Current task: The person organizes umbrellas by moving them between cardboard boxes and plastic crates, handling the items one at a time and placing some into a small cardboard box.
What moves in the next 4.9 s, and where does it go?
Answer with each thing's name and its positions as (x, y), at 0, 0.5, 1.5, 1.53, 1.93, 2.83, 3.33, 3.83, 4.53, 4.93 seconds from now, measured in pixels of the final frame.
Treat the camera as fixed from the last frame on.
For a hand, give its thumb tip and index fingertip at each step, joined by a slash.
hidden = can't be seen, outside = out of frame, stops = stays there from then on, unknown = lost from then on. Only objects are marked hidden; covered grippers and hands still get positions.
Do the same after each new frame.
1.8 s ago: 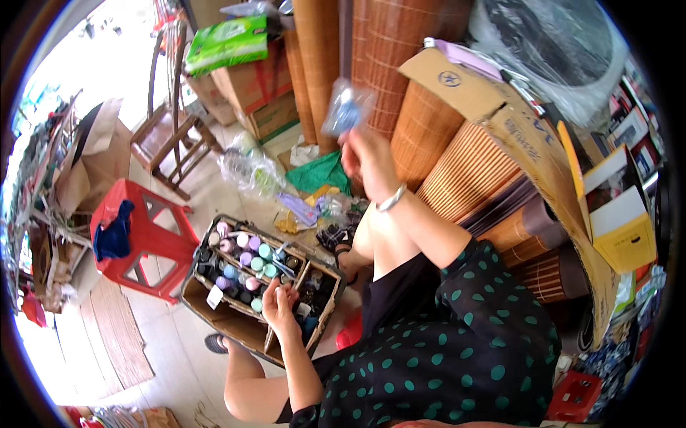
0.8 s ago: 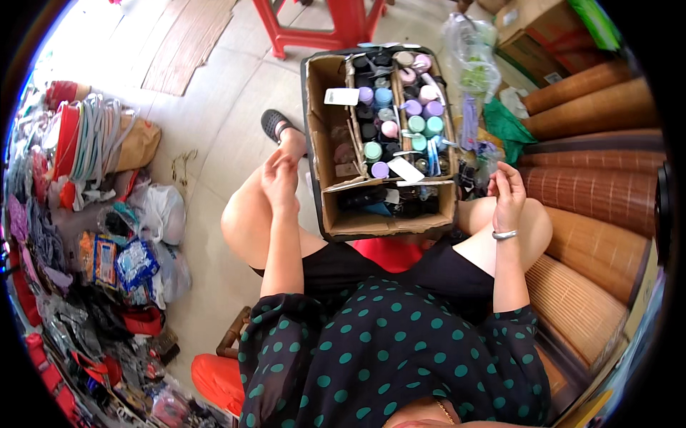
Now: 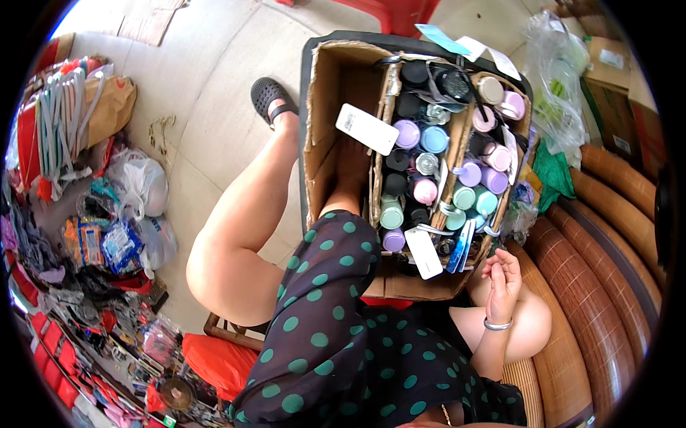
navy patterned folding umbrella: (363, 252) (363, 252) (363, 252) (363, 252) (363, 252) (363, 252) (372, 242) (371, 256) (284, 327) (272, 319)
purple folding umbrella in clear sleeve: hidden hidden hidden hidden hidden hidden hidden (424, 247) (407, 238) (434, 340)
left hand: (363, 150)/(362, 138) (367, 156)/(366, 148) (366, 151)/(364, 139) (365, 152)/(363, 141) (359, 192)/(358, 181) (499, 307)/(509, 274) (374, 239)/(361, 213) (364, 253)/(363, 230) (280, 289)/(259, 268) (276, 271)/(254, 250)
right hand: (495, 264)/(496, 252) (497, 263)/(498, 250) (489, 269)/(491, 256) (490, 269)/(491, 256) (491, 270)/(492, 256) (523, 272)/(510, 252) (490, 266)/(493, 260) (404, 253)/(423, 233) (399, 251)/(418, 235) (452, 384)/(487, 369)

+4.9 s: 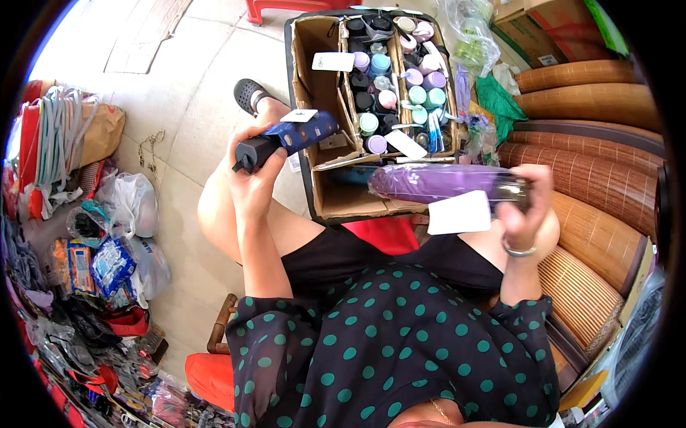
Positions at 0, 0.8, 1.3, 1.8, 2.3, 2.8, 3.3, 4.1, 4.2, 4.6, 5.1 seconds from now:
small white cardboard umbrella box: (325, 91) (325, 91) (325, 91) (325, 91) (324, 91) (326, 88) (325, 88) (323, 76) (317, 87) (216, 38) (122, 31)
navy patterned folding umbrella: (287, 138) (270, 155) (450, 184) (403, 191) (374, 189) stops
purple folding umbrella in clear sleeve: (448, 184) (463, 151) (444, 167) (441, 183) (439, 176) (477, 175) stops
left hand: (281, 152)/(262, 131) (251, 174)/(230, 148) (465, 214)/(465, 175) (412, 220)/(426, 199) (315, 134)/(303, 124) (316, 125)/(300, 122) (309, 122)/(301, 124) (285, 119)/(268, 133) (274, 132)/(252, 152) (172, 151)/(168, 184) (120, 160)/(121, 172)
right hand: (492, 201)/(510, 172) (532, 156)/(531, 134) (474, 179)/(482, 159) (455, 195)/(466, 178) (449, 193)/(462, 172) (337, 118)/(350, 103) (346, 128)/(354, 128) (358, 122)/(382, 131) (368, 135)/(398, 146) (299, 145)/(308, 110) unknown

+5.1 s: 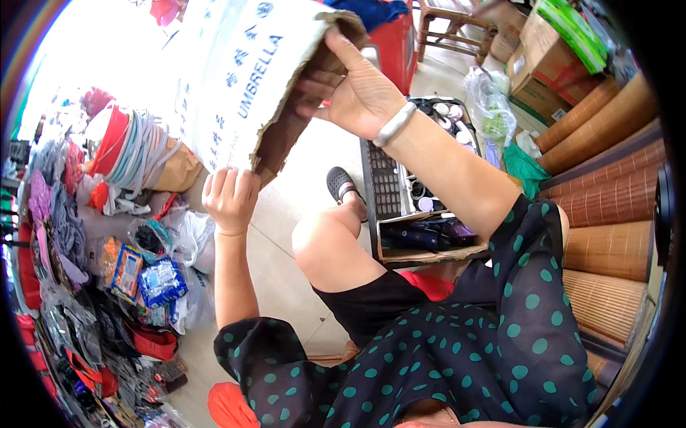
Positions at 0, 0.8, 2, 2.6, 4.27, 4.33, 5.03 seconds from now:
small white cardboard umbrella box: (263, 86) (266, 113) (248, 135) (246, 144) (222, 170) (223, 174) (378, 127)
left hand: (242, 173)/(244, 180) (269, 192)/(255, 184) (157, 243)/(148, 219) (161, 256)/(150, 237) (192, 270)/(176, 252) (189, 267)/(177, 249) (308, 181)/(335, 163)
right hand: (333, 33)/(312, 52) (340, 88)/(321, 89) (332, 104)/(300, 114) (327, 122)/(295, 133) (285, 83)/(298, 60) (271, 106)/(279, 85) (420, 142)/(413, 109)

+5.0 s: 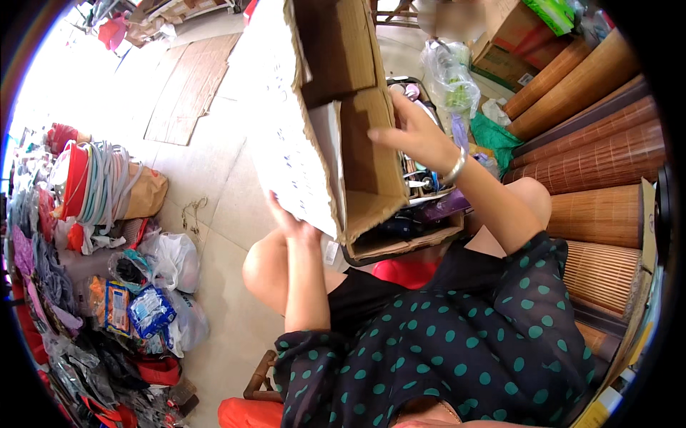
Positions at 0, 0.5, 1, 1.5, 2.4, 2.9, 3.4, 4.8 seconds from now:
small white cardboard umbrella box: (327, 123) (345, 144) (350, 124) (356, 128) (347, 131) (341, 140) (344, 137) (340, 153)
left hand: (266, 189)/(291, 165) (341, 201)/(361, 193) (333, 191)/(343, 188) (341, 183)/(345, 181) (339, 150)/(301, 130) (328, 170)/(305, 141) (323, 176)/(306, 146) (334, 177)/(310, 160)
right hand: (372, 135)/(363, 98) (390, 169)/(388, 113) (384, 124)/(378, 75) (395, 134)/(385, 83) (365, 99)/(362, 74) (360, 125)/(353, 129) (352, 128)/(352, 127) (383, 145)/(364, 134)

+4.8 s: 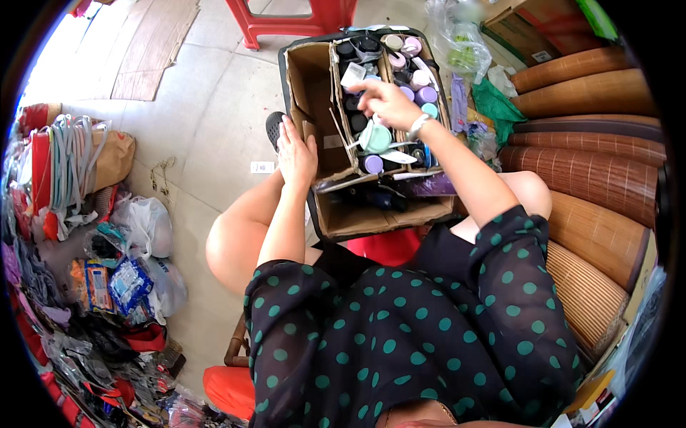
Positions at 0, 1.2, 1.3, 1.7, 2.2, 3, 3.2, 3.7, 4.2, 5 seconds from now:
navy patterned folding umbrella: (373, 198) (373, 198) (373, 198) (373, 198) (373, 198) (373, 198) (373, 198) (373, 198) (364, 194) (361, 163)
purple folding umbrella in clear sleeve: (431, 186) (431, 186) (431, 186) (446, 183) (451, 183) (368, 162) (322, 162) (333, 165) (337, 158) (333, 165)
left hand: (310, 137)/(282, 118) (296, 189)/(285, 173) (299, 192)/(291, 177) (356, 146)/(358, 140) (359, 148)/(349, 143) (246, 166)/(238, 155) (251, 171)/(245, 161) (271, 162)/(266, 152) (338, 157)/(333, 137) (325, 180)/(323, 164)
right hand: (370, 107)/(348, 92) (372, 146)/(376, 141) (411, 141)/(413, 129) (473, 176)/(476, 160) (465, 181)/(476, 159) (385, 168)/(389, 154) (325, 168)/(323, 157) (335, 162)/(328, 156) (382, 207)/(385, 186) (386, 171)/(379, 150)

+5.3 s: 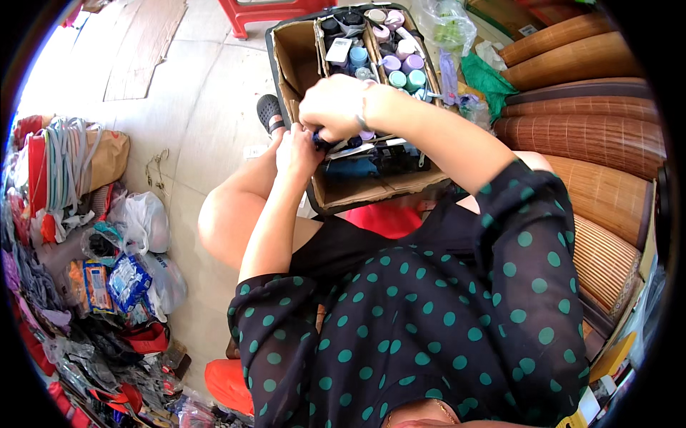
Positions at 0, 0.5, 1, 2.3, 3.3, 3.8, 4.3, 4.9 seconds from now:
navy patterned folding umbrella: (323, 137) (324, 145) (331, 89) (334, 133) hidden hidden hidden hidden
light blue folding umbrella: (354, 167) (354, 167) (354, 167) (354, 167) (383, 165) (313, 111) (316, 116) (330, 115)
left hand: (319, 152)/(312, 132) (324, 162)/(320, 148) (298, 144)/(295, 144) (320, 133)/(319, 119) (334, 154)/(336, 127) (334, 159)/(338, 128) (341, 155)/(343, 137) (333, 133)/(323, 111)
right hand: (325, 132)/(322, 126) (331, 145)/(331, 140) (343, 82)/(332, 75) (338, 133)/(340, 129) (415, 171)/(412, 155) (331, 108)/(332, 103) (314, 117)/(314, 118) (401, 160)/(400, 157)

